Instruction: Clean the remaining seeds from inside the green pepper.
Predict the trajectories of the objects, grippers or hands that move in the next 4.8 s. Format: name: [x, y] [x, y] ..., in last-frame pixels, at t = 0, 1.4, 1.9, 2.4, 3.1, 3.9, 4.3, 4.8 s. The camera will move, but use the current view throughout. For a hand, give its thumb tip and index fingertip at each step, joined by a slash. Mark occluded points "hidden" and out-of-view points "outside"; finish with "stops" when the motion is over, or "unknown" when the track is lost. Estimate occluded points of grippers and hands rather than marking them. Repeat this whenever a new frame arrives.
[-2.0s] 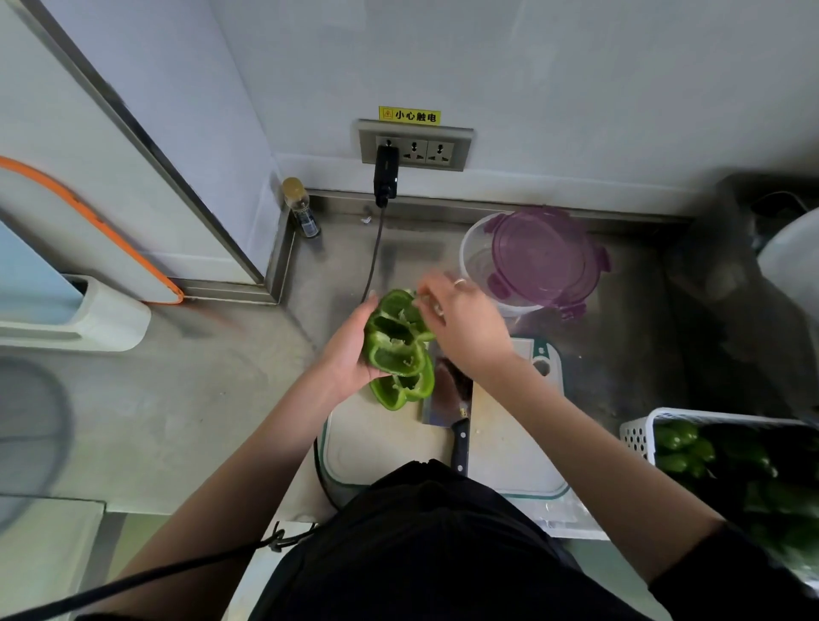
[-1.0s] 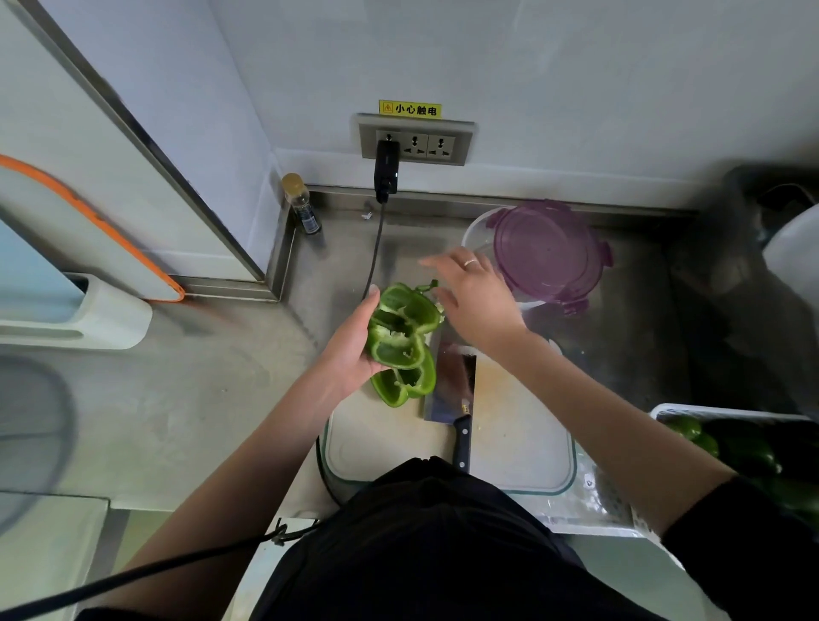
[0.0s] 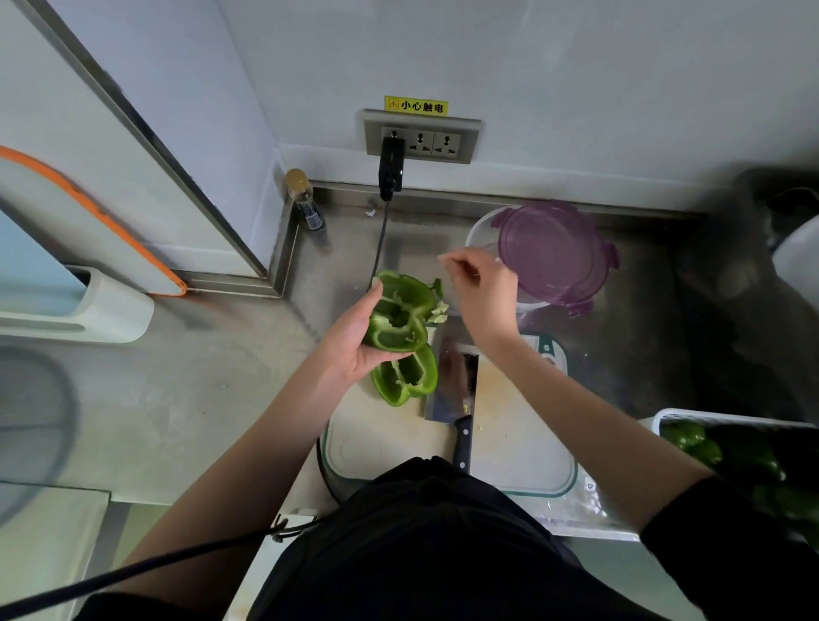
green pepper half: [402, 312] [392, 324] [393, 322] [391, 320] [393, 260] [414, 262] [425, 262] [436, 262]
left hand: [389, 285]/[406, 299] [385, 291]/[406, 316] [389, 292]/[401, 303] [390, 314]/[399, 299] [404, 243]/[400, 233] [430, 246]/[425, 237] [446, 250]/[440, 237] [458, 259]/[450, 243]
right hand: [449, 266]/[441, 264] [420, 336]/[415, 341] [424, 286]/[435, 290] [425, 367]/[397, 353] [427, 322]/[385, 289] [450, 325]/[414, 295] [448, 317]/[416, 289] [446, 320]/[428, 282]

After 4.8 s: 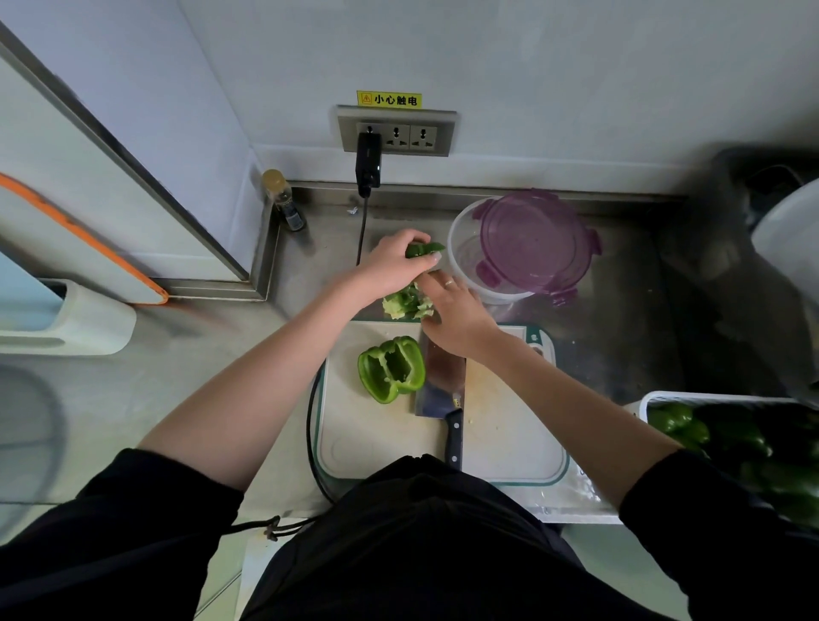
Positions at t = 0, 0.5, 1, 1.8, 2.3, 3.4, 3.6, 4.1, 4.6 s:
green pepper half: [417, 257] [410, 260] [412, 274] [406, 284] [369, 316] [354, 415] [359, 424] [364, 420] [367, 414]
green pepper half: [390, 369] [390, 369] [390, 369] [390, 369] [390, 373] [390, 407] [396, 417] [402, 409] [402, 409]
cleaver with black handle: [443, 391] [443, 391] [443, 391] [443, 391] [443, 391] [464, 371] [426, 355] [436, 331] [562, 387]
left hand: [438, 254]/[430, 238] [433, 252]/[425, 239] [410, 245]/[422, 254] [404, 275]/[404, 250] [376, 322]/[362, 299] [357, 419]/[367, 382] [361, 425]/[376, 385] [366, 424]/[376, 387] [369, 421]/[370, 406]
right hand: [430, 315]/[411, 278] [440, 315]/[412, 276] [445, 283]/[454, 265] [444, 301]/[460, 249] [397, 347]/[413, 341] [502, 370]/[502, 378] [456, 343]/[449, 339] [486, 334]/[484, 336] [599, 400]/[595, 410]

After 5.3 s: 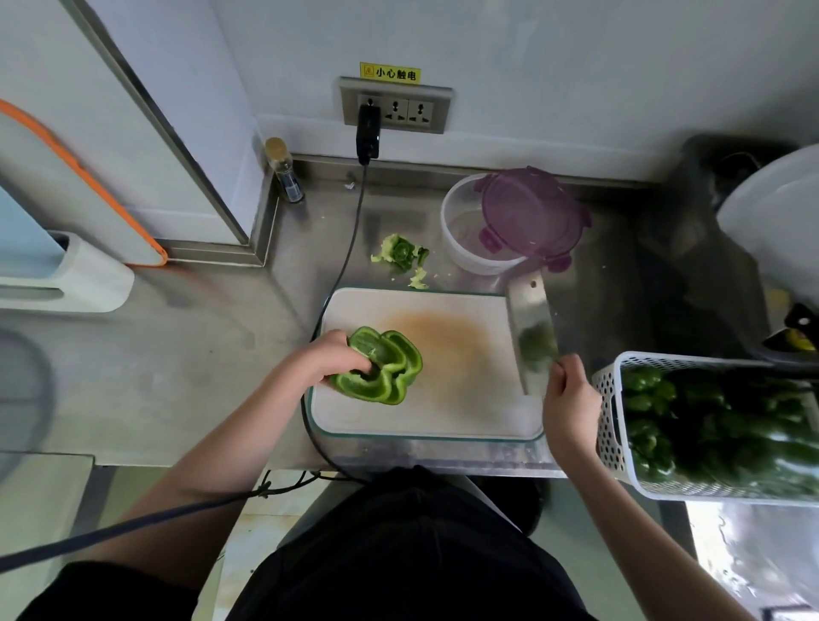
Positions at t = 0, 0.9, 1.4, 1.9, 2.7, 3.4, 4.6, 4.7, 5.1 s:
green pepper half: [371, 366] [398, 339] [399, 336] [404, 337] [413, 330] [402, 305] [384, 271] [384, 268] [398, 266]
green pepper half: [404, 360] [386, 367] stops
cleaver with black handle: [535, 338] [475, 362] stops
left hand: [371, 369]/[369, 362] [380, 340]/[389, 323] [384, 328]/[394, 316] [384, 293]/[392, 293] [397, 301]/[397, 307] [401, 346]/[392, 303] [391, 316]/[380, 284] [393, 312]/[382, 283] [404, 312]/[389, 276]
right hand: [557, 368]/[552, 378] [387, 322]/[407, 290] [403, 338]/[415, 294] [458, 335]/[428, 306] [427, 316]/[429, 293] [457, 304]/[447, 303] [416, 290]/[403, 275] [415, 291]/[403, 267] [421, 293]/[415, 271]

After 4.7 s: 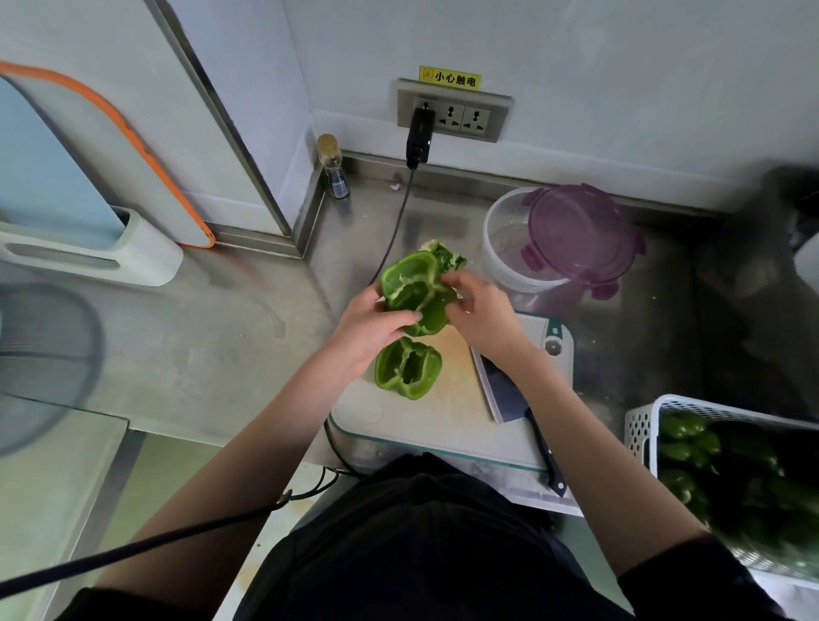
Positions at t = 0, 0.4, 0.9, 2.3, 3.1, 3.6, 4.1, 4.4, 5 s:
green pepper half: [417, 293] [431, 294] [416, 287] [423, 278] [428, 326] stops
green pepper half: [408, 368] [408, 368] [408, 368] [408, 368] [401, 368] [422, 296] [419, 306] [433, 298] [433, 299]
left hand: [423, 321]/[415, 291] [434, 323]/[423, 285] [411, 313]/[403, 287] [407, 297]/[413, 283] [373, 361]/[381, 316] [400, 332]/[393, 282] [387, 273]/[428, 273] [422, 273]/[446, 273] [429, 282]/[454, 281]
right hand: [447, 303]/[438, 276] [453, 306]/[450, 282] [469, 293]/[470, 270] [446, 290]/[447, 287] [434, 387]/[408, 362] [440, 329]/[443, 273] [433, 337]/[425, 288] [412, 314]/[435, 244] [422, 294]/[441, 244]

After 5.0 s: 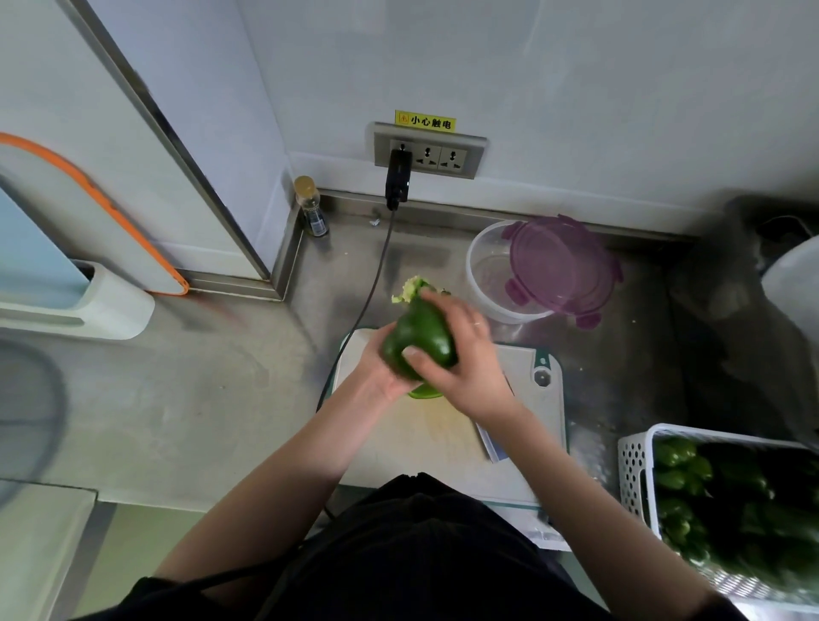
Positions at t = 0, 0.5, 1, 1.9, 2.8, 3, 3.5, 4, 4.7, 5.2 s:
green pepper half: [426, 389] [426, 389] [435, 340] [409, 353] [416, 380] [416, 380] [417, 380] [398, 355] [393, 342] [387, 366]
green pepper half: [420, 338] [495, 303] [493, 316] [469, 303] [427, 313] [430, 321] [482, 351] [433, 428] stops
left hand: [416, 324]/[442, 323] [415, 286]/[437, 287] [427, 358]/[431, 329] [388, 361]/[389, 340] [428, 327]/[416, 303] [418, 334]/[407, 323] [407, 377]/[394, 355] [380, 341]/[391, 327] [365, 321]/[382, 303] [362, 359]/[372, 348]
right hand: [411, 344]/[428, 290] [517, 285]/[472, 283] [512, 288]/[461, 300] [476, 288]/[484, 288] [452, 295]/[453, 284] [459, 312]/[464, 307] [514, 338]/[517, 333] [454, 364]/[453, 344] [422, 324]/[401, 289] [448, 312]/[430, 277]

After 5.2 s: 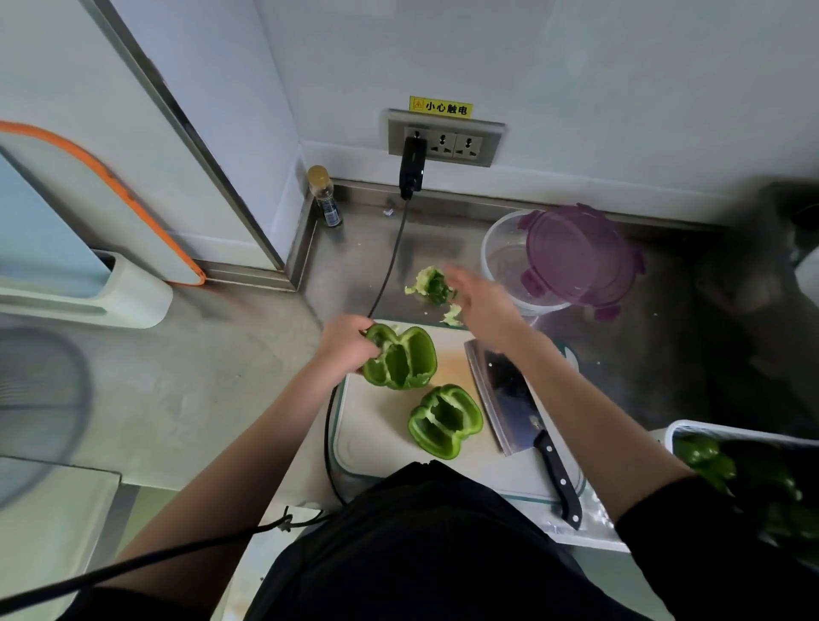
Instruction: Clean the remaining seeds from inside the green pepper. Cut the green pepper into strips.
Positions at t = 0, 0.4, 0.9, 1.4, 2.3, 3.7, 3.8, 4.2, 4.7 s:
green pepper half: [399, 357] [395, 380] [406, 368] stops
green pepper half: [445, 420] [449, 422] [435, 426] [435, 430] [486, 415] [483, 421] [481, 421] [476, 421] [460, 408]
cleaver with black handle: [508, 403] [508, 403] [508, 403] [512, 420] [591, 438] [547, 413] [543, 412] [555, 416] [569, 436]
left hand: [375, 351]/[385, 339] [382, 375]/[381, 358] [390, 376]/[373, 353] [444, 474]/[443, 376] [497, 454]/[483, 387] [498, 431]/[474, 395] [498, 429]/[472, 395] [479, 428]/[468, 398] [458, 396]/[453, 366]
right hand: [461, 304]/[443, 268] [469, 409]/[473, 404] [491, 404]/[511, 405] [512, 443]/[540, 435] [570, 455]/[573, 469] [514, 451]/[517, 458] [510, 453]/[514, 457] [519, 446]/[524, 460] [573, 462]/[578, 472]

